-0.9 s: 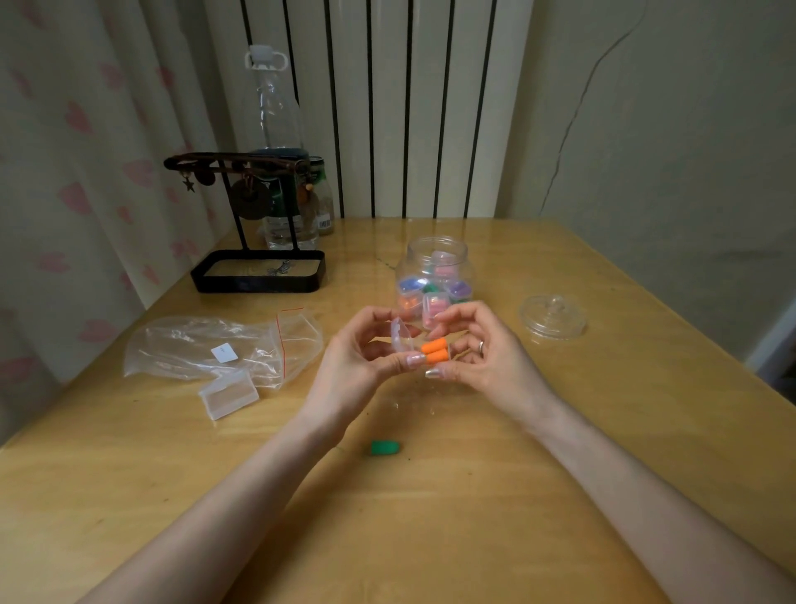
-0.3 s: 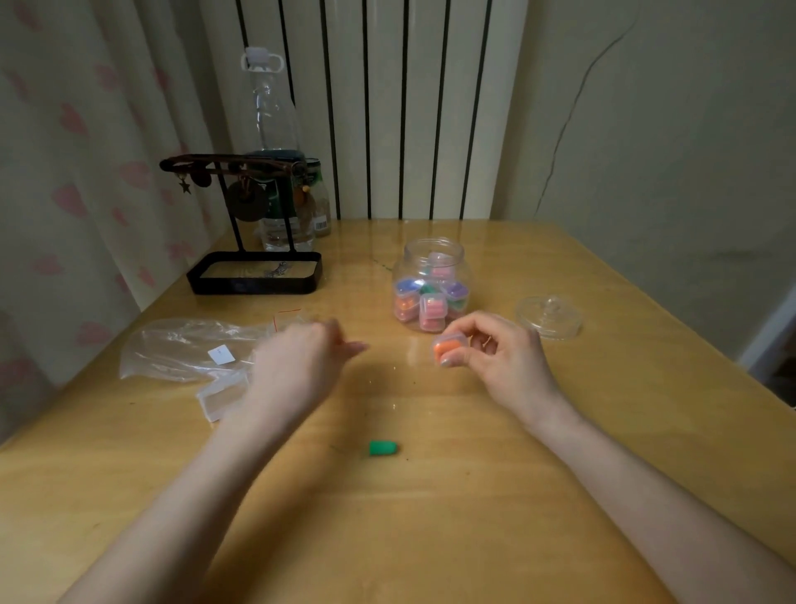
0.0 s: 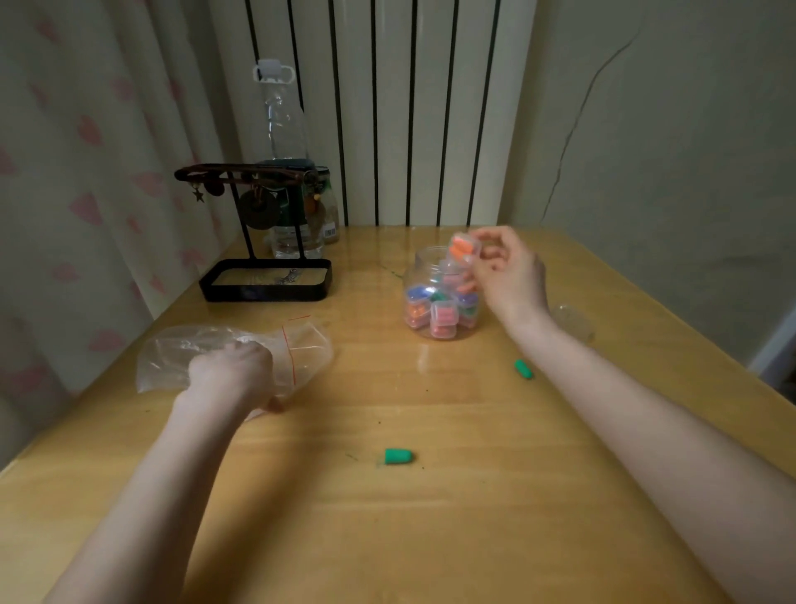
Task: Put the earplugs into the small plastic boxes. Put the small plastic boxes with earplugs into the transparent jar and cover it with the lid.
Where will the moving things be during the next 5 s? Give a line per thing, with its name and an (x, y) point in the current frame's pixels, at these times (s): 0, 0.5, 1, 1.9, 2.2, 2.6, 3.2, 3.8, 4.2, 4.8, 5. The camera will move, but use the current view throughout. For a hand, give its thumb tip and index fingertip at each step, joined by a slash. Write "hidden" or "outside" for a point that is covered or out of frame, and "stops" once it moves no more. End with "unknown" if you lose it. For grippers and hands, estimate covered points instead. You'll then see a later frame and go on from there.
small clear plastic box: (271, 397) (320, 386) (368, 374) (406, 387) (405, 382) (414, 388) (400, 374) (414, 378) (467, 225) (442, 288) (424, 338)
green foam earplug: (399, 456) (399, 456) (403, 438) (415, 350) (415, 381) (420, 398) (395, 390) (413, 386) (469, 242) hidden hidden
green foam earplug: (524, 369) (514, 361) (493, 360) (434, 356) (435, 380) (442, 367) (396, 383) (413, 381) (464, 231) hidden hidden
transparent round jar: (442, 293) (442, 293) (442, 293) (442, 293) (442, 293) (442, 293) (442, 293) (442, 293) (442, 293) (439, 304) (422, 357)
left hand: (284, 404)/(249, 357) (279, 397)/(260, 371) (391, 361)/(362, 360) (407, 363)/(412, 370) (402, 359)/(404, 365) (402, 352)/(419, 369) (406, 366)/(419, 373) (422, 359)/(416, 356) (407, 354)/(402, 347) (418, 365)/(397, 316) (448, 402)/(378, 287)
right hand: (468, 257)/(471, 241) (496, 375)/(498, 366) (396, 447)/(395, 433) (419, 368)/(423, 358) (417, 390)/(418, 384) (433, 375)/(420, 345) (415, 406)/(406, 323) (416, 377)/(421, 365) (480, 228)/(487, 227) (423, 294)/(433, 227) (409, 354)/(402, 263)

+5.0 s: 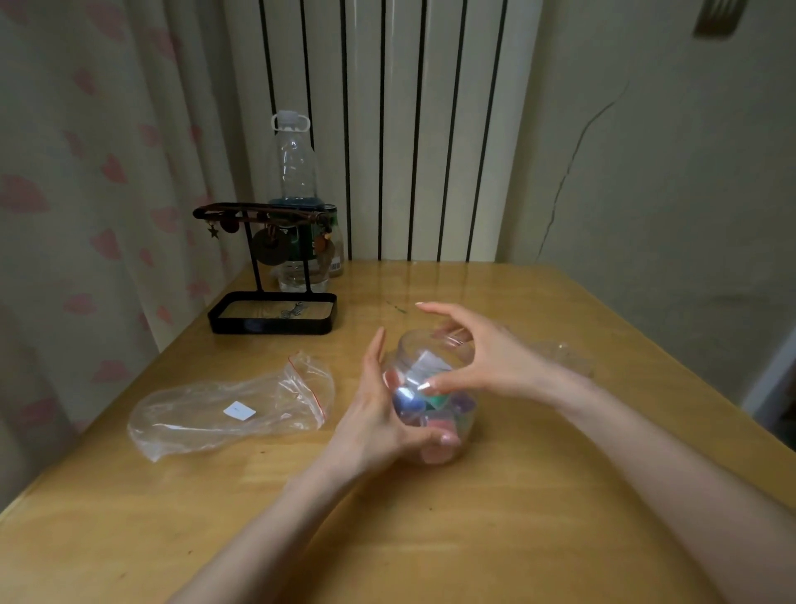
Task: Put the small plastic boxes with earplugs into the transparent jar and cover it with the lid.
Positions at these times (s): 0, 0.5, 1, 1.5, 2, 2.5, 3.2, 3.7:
small clear plastic box: (430, 376) (443, 388) (447, 392) (443, 391) (442, 391) (439, 378) hidden hidden
transparent round jar: (432, 397) (439, 401) (432, 393) (434, 387) (435, 386) (424, 377) (451, 335) (451, 335)
clear jar lid with knob: (566, 361) (526, 329) (452, 343) (454, 346) (456, 352) (442, 332) (453, 302) (453, 302)
clear plastic zip bag: (233, 408) (233, 408) (233, 408) (233, 408) (233, 408) (233, 408) (425, 394) (569, 438)
left hand: (455, 442)/(387, 327) (466, 453)/(406, 346) (461, 441)/(412, 331) (454, 439)/(414, 328) (453, 440)/(414, 325) (436, 424)/(382, 315) (411, 366)/(412, 351) (588, 415)/(622, 411)
right hand: (419, 394)/(411, 305) (496, 342)/(517, 314) (449, 390)/(435, 328) (443, 380)/(422, 312) (436, 344)/(434, 302) (427, 365)/(423, 301) (430, 395)/(407, 337) (604, 487)/(585, 411)

